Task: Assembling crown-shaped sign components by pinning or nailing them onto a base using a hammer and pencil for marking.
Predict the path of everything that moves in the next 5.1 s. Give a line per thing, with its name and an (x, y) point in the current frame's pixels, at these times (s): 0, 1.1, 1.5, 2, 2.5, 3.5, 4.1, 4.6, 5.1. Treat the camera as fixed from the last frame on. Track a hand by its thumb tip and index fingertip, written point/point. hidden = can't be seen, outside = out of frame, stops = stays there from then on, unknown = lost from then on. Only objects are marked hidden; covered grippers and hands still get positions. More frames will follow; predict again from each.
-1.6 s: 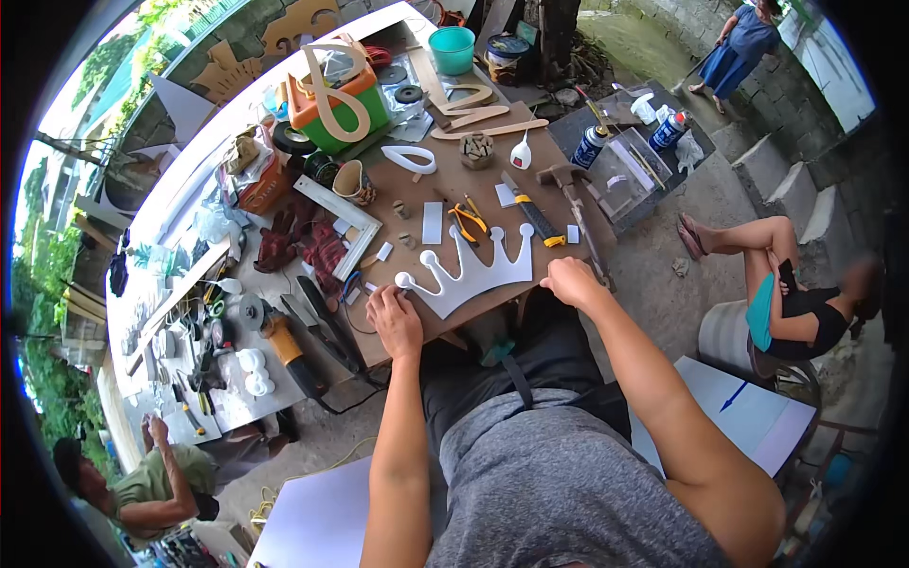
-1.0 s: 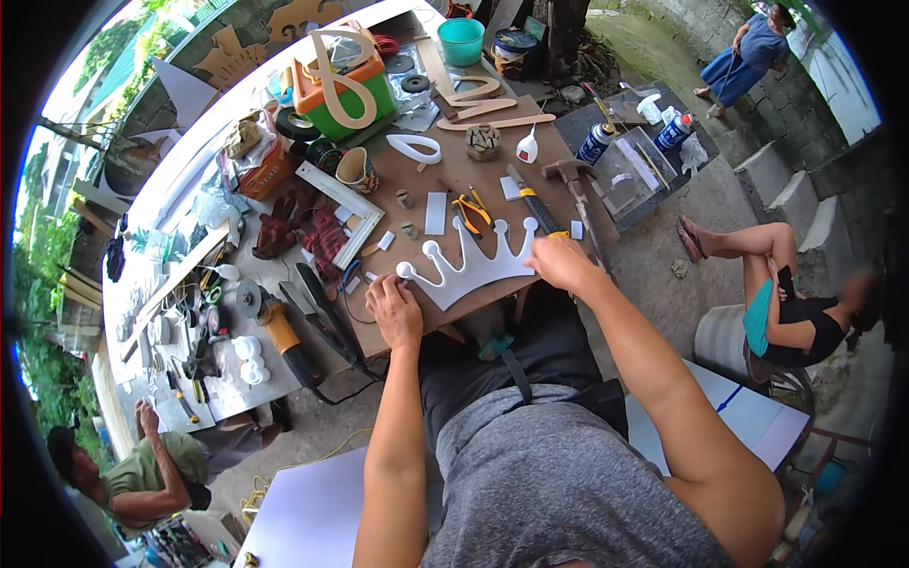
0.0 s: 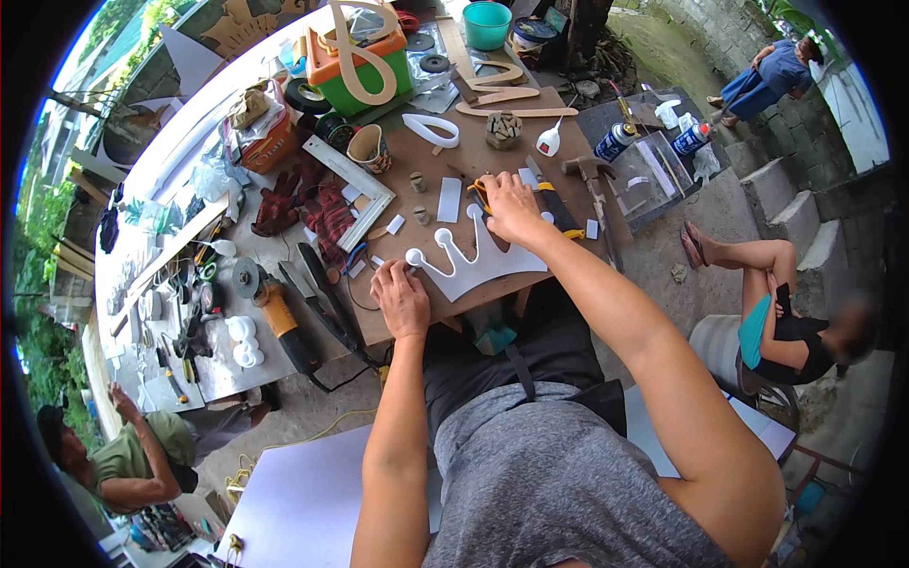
yellow and black long-nose pliers: (479, 193) (482, 176) (482, 176) (482, 176) (482, 176) (482, 176) (477, 178) (494, 189) (492, 253)
right hand: (493, 216)/(486, 182) (560, 199)/(565, 198) (555, 272)/(561, 268) (582, 255)/(590, 253) (578, 247)/(586, 245) (568, 258)/(577, 258) (491, 214)/(492, 193) (506, 218)/(519, 205) (523, 285)/(532, 282)

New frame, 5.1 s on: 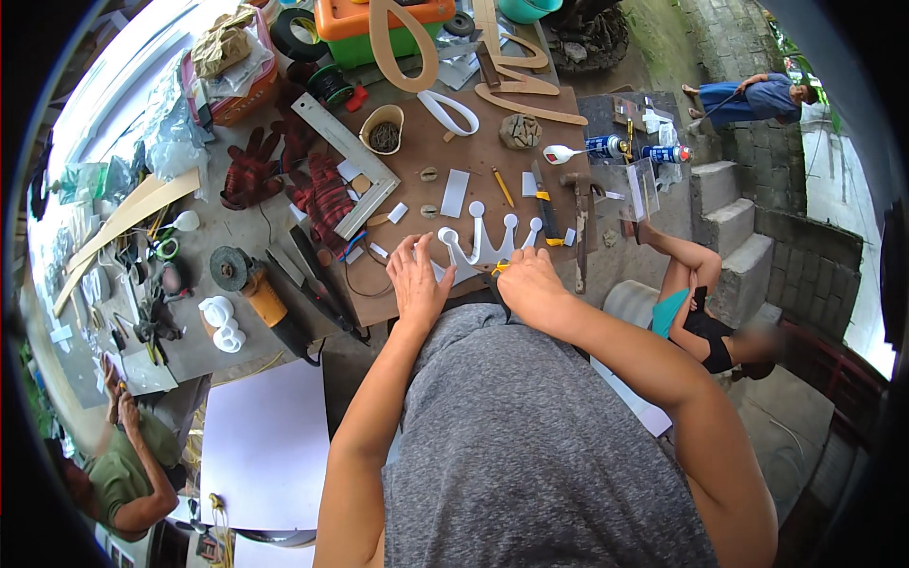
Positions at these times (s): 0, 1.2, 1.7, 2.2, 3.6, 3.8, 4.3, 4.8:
yellow and black long-nose pliers: (500, 270) (482, 262) (484, 263) (485, 264) (489, 261) (488, 262) (489, 261) (502, 258)
left hand: (451, 271)/(429, 233) (461, 259)/(432, 239) (463, 259)/(434, 238) (464, 257)/(433, 238) (453, 262)/(446, 261) stops

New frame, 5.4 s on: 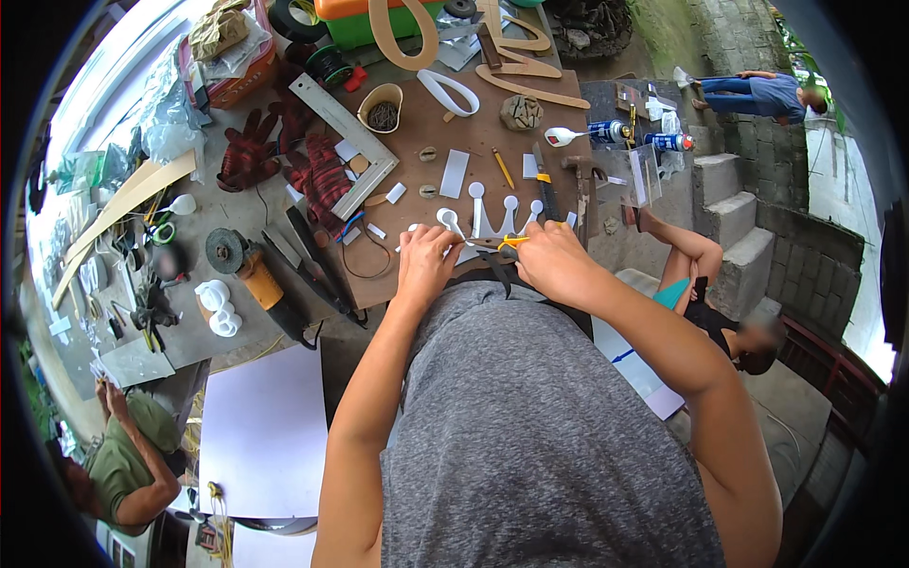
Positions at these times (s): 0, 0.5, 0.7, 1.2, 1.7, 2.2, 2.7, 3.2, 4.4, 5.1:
yellow and black long-nose pliers: (507, 246) (486, 240) (482, 238) (482, 246) (498, 234) (529, 261) (540, 287) (558, 284) (539, 240) (503, 229)
small metal nail: hidden hidden hidden hidden hidden (468, 252) (490, 274) (518, 281) hidden hidden
left hand: (460, 247)/(456, 242) (459, 248)/(455, 243) (462, 248)/(458, 243) (465, 249)/(462, 244) (466, 248)/(464, 241) (462, 249)/(457, 244) (474, 277)/(474, 271) (498, 286)/(496, 281) (431, 261)/(426, 261) (442, 248)/(438, 248)
right hand: (523, 265)/(534, 257) (506, 255)/(516, 243) (504, 250)/(513, 234) (505, 253)/(514, 244) (526, 248)/(529, 243) (543, 280)/(561, 272) (552, 309)/(566, 300) (571, 304)/(580, 294) (548, 260)/(555, 250) (522, 247)/(528, 236)

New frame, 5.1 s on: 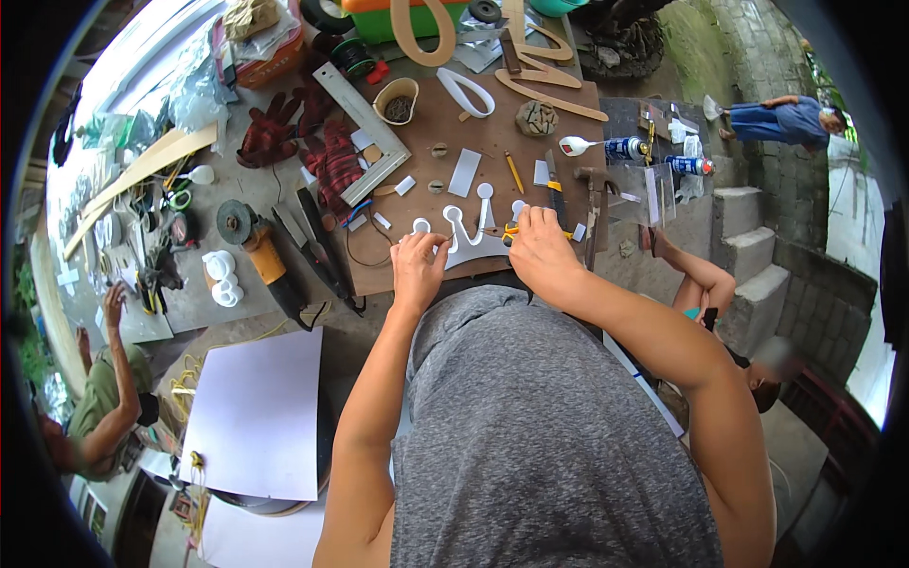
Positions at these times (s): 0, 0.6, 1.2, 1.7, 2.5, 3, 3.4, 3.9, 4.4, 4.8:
yellow and black long-nose pliers: (508, 233) (552, 213) (577, 209) (566, 200) (577, 204) stops
rusty claw hammer: (596, 190) (596, 190) (596, 190) (596, 190) (596, 190) (596, 190) (596, 190) (597, 187) (625, 192) (638, 211)
small metal nail: hidden hidden hidden hidden (495, 247) (485, 265) (477, 274) (494, 243) (490, 218) (493, 213)
left hand: (446, 245)/(443, 245) (465, 251)/(460, 250) (506, 228)/(500, 229) (508, 208)/(496, 209) (495, 249)/(487, 247) (484, 272)/(480, 269) (483, 276)/(477, 271) (502, 248)/(497, 243) (489, 217)/(486, 214) (493, 215)/(491, 211)
right hand: (526, 252)/(533, 242) (556, 234)/(568, 229) (559, 223)/(570, 216) (550, 219)/(562, 209) (576, 226)/(585, 219) (571, 216)/(578, 214) (571, 214)/(579, 212) (574, 207)/(582, 206) (599, 219)/(606, 210) (609, 246)/(613, 226)

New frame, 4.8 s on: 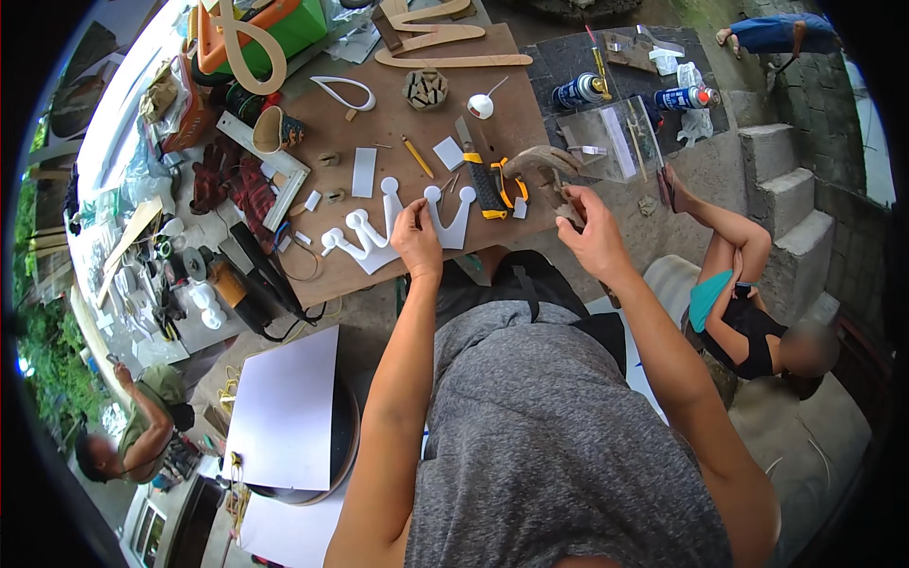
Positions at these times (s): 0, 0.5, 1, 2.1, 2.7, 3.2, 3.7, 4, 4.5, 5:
rusty claw hammer: (551, 173) (491, 200) (456, 215) (434, 226) (509, 197) (515, 207) stops
small metal nail: (453, 182) (453, 182) (453, 182) (453, 182) (453, 182) (453, 182) (453, 182) (453, 182) (453, 182) (380, 186)
left hand: (424, 206)/(423, 201) (428, 205)/(424, 199) (433, 204)/(429, 198) (436, 204)/(432, 199) (448, 209)/(434, 197) (448, 203)/(439, 197) (447, 204)/(439, 198) (448, 211)/(440, 204) (449, 207)/(442, 200) (389, 200)/(387, 185)
right hand: (559, 220)/(565, 193) (516, 231)/(514, 204) (498, 233)/(492, 205) (488, 232)/(472, 203) (542, 226)/(542, 198) (541, 239)/(543, 216) (541, 236)/(542, 216) (542, 238)/(539, 206) (544, 239)/(541, 208) (535, 242)/(535, 211)

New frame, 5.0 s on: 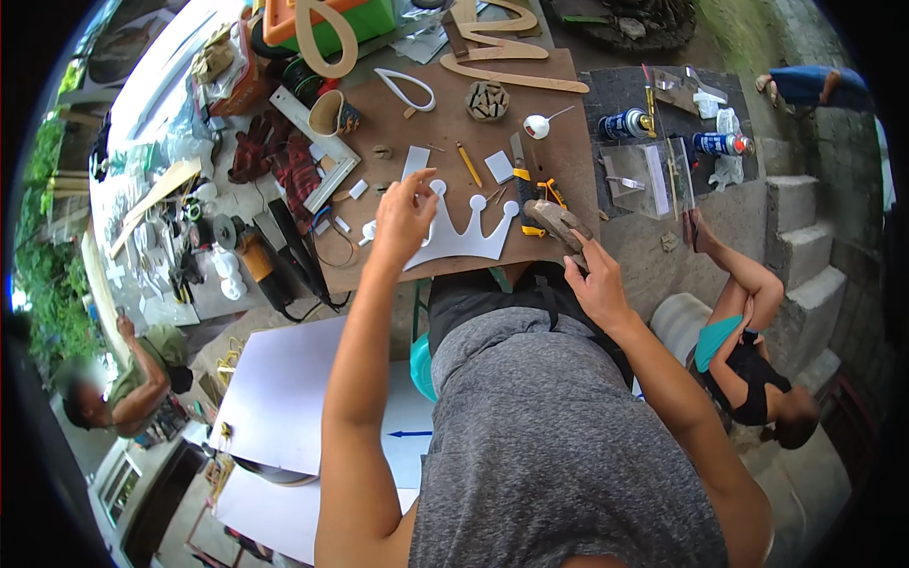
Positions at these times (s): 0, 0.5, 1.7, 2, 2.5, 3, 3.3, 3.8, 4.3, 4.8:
rusty claw hammer: (561, 226) (537, 243) (500, 264) (497, 258) (475, 242) (462, 232) (461, 230) (477, 238) (502, 279) (526, 276)
left hand: (436, 201)/(436, 186) (445, 191)/(448, 186) (447, 196)/(451, 196) (449, 191)/(453, 191) (449, 193)/(451, 193) (452, 197)/(456, 192) (450, 196)/(457, 193) (449, 195)/(455, 192) (441, 172)/(456, 171) (414, 203)/(420, 196)
right hand: (568, 263)/(573, 234) (527, 277)/(542, 254) (477, 291)/(498, 281) (475, 287)/(495, 273) (467, 277)/(487, 255) (460, 266)/(475, 239) (460, 267)/(473, 239) (465, 269)/(480, 245) (486, 305)/(505, 289) (510, 301)/(529, 280)

